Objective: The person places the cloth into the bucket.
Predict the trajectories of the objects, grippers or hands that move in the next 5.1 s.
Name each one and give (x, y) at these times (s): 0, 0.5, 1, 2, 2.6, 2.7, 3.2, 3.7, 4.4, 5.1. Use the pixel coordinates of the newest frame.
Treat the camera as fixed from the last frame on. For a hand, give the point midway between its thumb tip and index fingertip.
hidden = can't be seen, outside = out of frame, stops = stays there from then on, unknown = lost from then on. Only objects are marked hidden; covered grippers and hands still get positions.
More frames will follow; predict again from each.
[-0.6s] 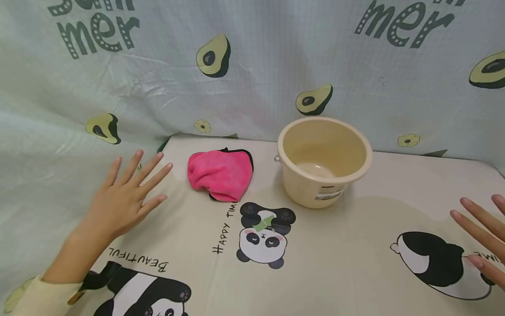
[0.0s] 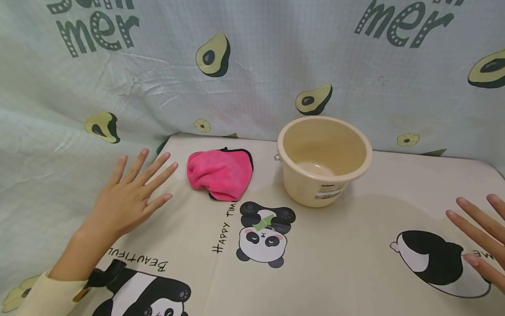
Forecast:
pink cloth with black trim: (222, 173) (222, 173) (222, 173) (222, 173) (222, 173) (222, 173) (222, 173) (229, 176) (233, 180) (234, 159)
left hand: (170, 181) (172, 180) (175, 172) (192, 162) (209, 160) (211, 162) (218, 177) (223, 182) (222, 181) (223, 159)
right hand: (450, 236) (445, 236) (438, 230) (388, 182) (367, 146) (363, 145) (350, 150) (350, 156) stops

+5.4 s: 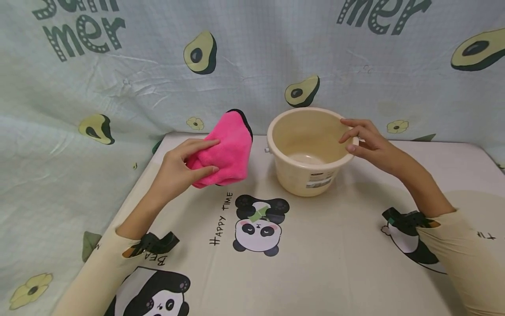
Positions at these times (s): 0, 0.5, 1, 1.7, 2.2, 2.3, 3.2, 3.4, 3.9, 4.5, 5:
pink cloth with black trim: (224, 151) (232, 147) (249, 129) (286, 120) (295, 125) (295, 127) (299, 130) (303, 133) (308, 135) (310, 139) (310, 146)
left hand: (214, 155) (220, 153) (234, 136) (277, 117) (291, 115) (292, 116) (301, 122) (304, 126) (313, 128) stops

